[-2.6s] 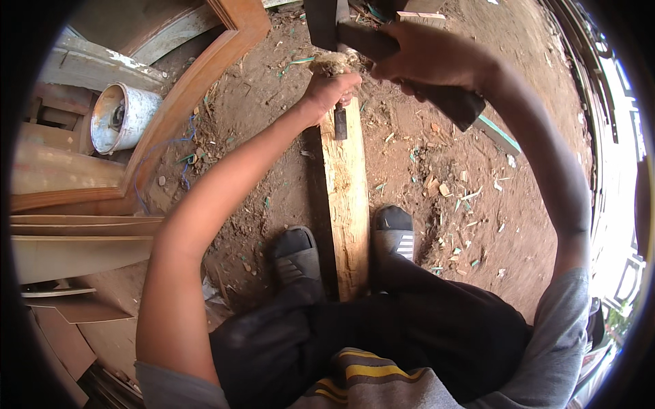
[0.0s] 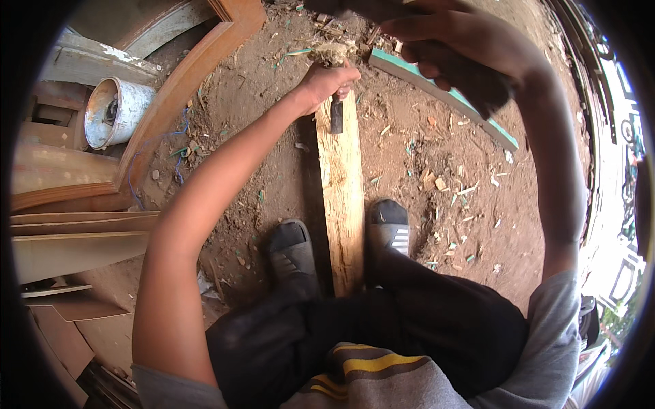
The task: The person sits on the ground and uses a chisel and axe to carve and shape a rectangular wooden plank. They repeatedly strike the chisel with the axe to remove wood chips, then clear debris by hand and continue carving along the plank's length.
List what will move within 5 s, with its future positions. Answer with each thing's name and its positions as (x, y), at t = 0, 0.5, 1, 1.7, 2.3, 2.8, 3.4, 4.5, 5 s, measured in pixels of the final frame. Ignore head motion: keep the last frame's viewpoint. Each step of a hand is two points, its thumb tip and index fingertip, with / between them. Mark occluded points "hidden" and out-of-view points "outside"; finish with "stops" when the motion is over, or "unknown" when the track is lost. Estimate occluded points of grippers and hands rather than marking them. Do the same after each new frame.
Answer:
short-handled axe: (409, 36) (407, 48) (417, 31) (430, 7) (439, 1) outside (477, 14) (382, 40) (388, 33)
left hand: (360, 79)/(349, 78) (363, 76)/(349, 77) (361, 71)/(348, 71) (359, 70)/(347, 70) (360, 70)/(349, 70) (357, 72)/(345, 71) (353, 70)/(345, 77) (350, 75)/(340, 89) (350, 76)/(339, 90)
right hand: (389, 27)/(394, 35) (370, 42)/(385, 40) outside outside outside outside outside (369, 41)/(380, 51) (360, 13)/(370, 18)

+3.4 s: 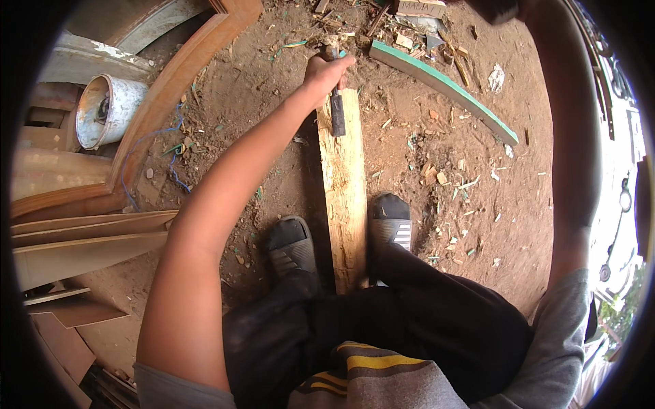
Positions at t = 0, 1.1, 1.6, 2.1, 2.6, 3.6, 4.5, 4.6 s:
chisel with frayed wooden handle: (335, 87) (336, 92) (337, 92) (338, 94) (343, 94) (292, 222) (301, 249) (301, 249)
short-handled axe: (491, 9) (389, 31) (394, 24) (404, 38) (413, 52) (432, 159) stops
left hand: (353, 62)/(345, 69) (351, 67)/(339, 81) (350, 68)/(339, 82) (352, 70)/(342, 83) (362, 76)/(350, 88) (301, 227)/(293, 213) (302, 251)/(295, 242) (302, 251)/(295, 241)
right hand: outside (373, 32)/(385, 42) (365, 3)/(375, 8) outside (408, 57)/(412, 66) (341, 153)/(365, 163) (350, 149)/(355, 151) (362, 148)/(362, 140)

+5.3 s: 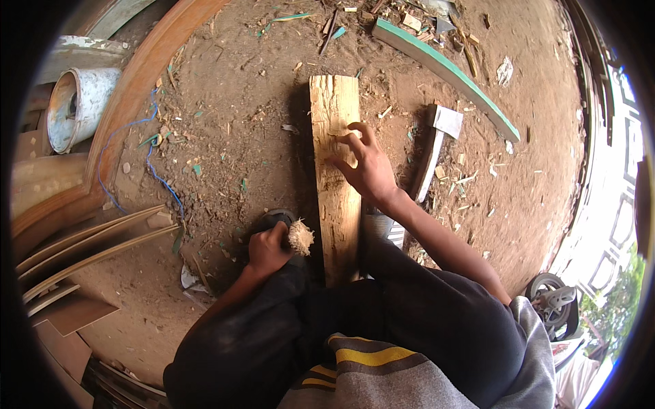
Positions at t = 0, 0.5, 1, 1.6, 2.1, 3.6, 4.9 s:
chisel with frayed wooden handle: (290, 240) (289, 240) (289, 241) (290, 240) (290, 240) (258, 172) (303, 67)
left hand: (289, 242)/(284, 234) (289, 241)/(284, 233) (289, 241)/(283, 234) (288, 240)/(284, 235) (288, 240)/(284, 234) (283, 157)/(279, 154) (324, 26)/(307, 45)
right hand: (333, 162)/(338, 143) (336, 164)/(337, 132) (334, 157)/(337, 137) (338, 136)/(346, 126) (343, 148)/(335, 134) (425, 146)/(436, 138) (421, 150)/(441, 145)

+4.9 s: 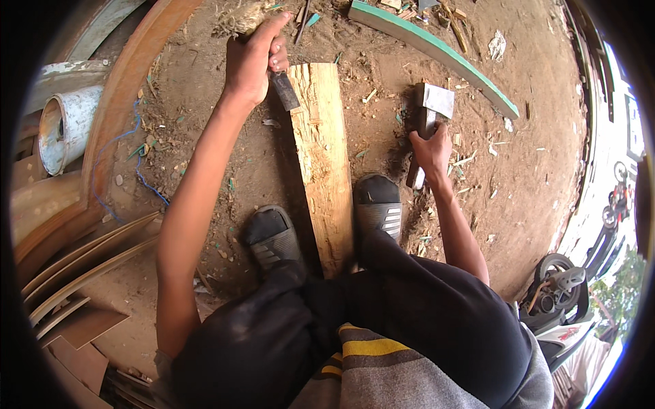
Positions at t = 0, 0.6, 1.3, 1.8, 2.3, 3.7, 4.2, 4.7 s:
chisel with frayed wooden handle: (270, 59) (283, 61) (287, 59) (292, 57) (291, 60) (293, 67) (296, 67) (299, 73)
short-handled axe: (427, 131) (439, 123) outside outside hidden outside outside outside
left hand: (286, 15)/(272, 36) (298, 22)/(279, 41) (304, 17)/(285, 35) (308, 16)/(293, 34) (307, 19)/(294, 34) (308, 28)/(294, 40) (311, 30)/(299, 42) (314, 35)/(305, 48)
right hand: (414, 133)/(434, 126) (433, 107)/(428, 110) outside outside unknown

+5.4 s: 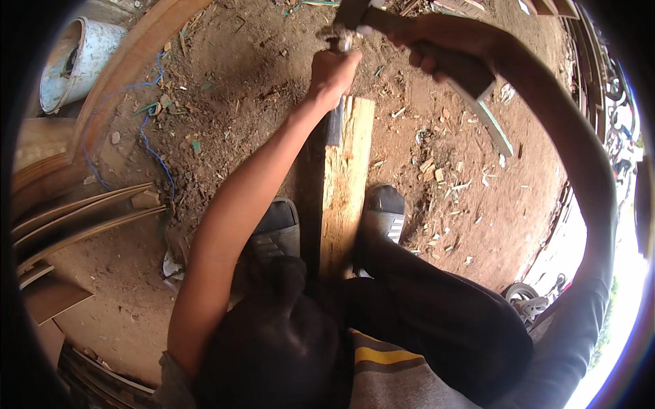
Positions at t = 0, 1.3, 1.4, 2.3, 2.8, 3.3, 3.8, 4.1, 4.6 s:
chisel with frayed wooden handle: (336, 89) (338, 97) (338, 93) (337, 97) (336, 98) (335, 102) (329, 114) (288, 197) (325, 125)
short-handled axe: (409, 36) (505, 38) (500, 38) (421, 41) (423, 44) (438, 60) (452, 76) (454, 143) (444, 155)
left hand: (357, 56)/(348, 66) (361, 63)/(353, 75) (360, 62)/(351, 74) (359, 70)/(350, 82) (358, 69)/(347, 82) (357, 72)/(346, 84) (353, 85)/(334, 104) (299, 166)/(292, 184) (343, 87)/(328, 113)
right hand: (390, 15)/(398, 27) outside outside (404, 27)/(416, 48) outside/(408, 6) outside (440, 71)/(437, 86) (448, 129)/(443, 139) (444, 147)/(436, 156)

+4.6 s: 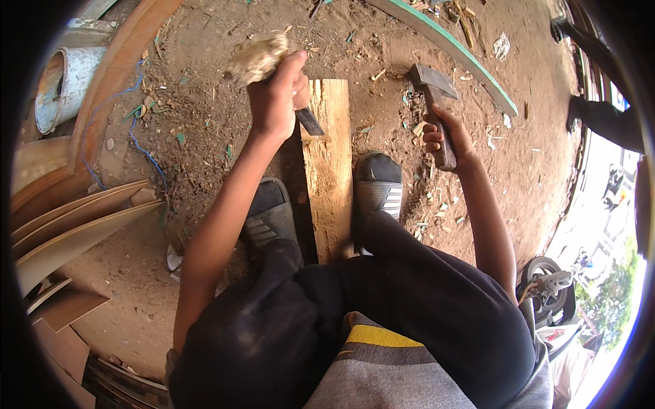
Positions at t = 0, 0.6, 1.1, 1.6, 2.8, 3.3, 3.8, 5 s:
chisel with frayed wooden handle: (287, 92) (299, 86) (302, 85) (305, 85) (240, 145) (291, 153) (292, 164) (282, 86)
short-handled axe: (437, 115) (448, 103) outside (474, 9) (416, 134) stops
pale rectangular wooden plank: (329, 169) (329, 169) (329, 169) (329, 169) (329, 169) (328, 169) (328, 166) (321, 131)
left hand: (299, 51)/(288, 79) (320, 49)/(302, 76) (321, 51)/(307, 71) (325, 52)/(313, 69) (270, 119)/(261, 131) (305, 162)/(296, 157) (307, 165)/(304, 159) (310, 89)/(297, 83)
right hand: (435, 105)/(429, 117) (437, 92)/(436, 97) unknown

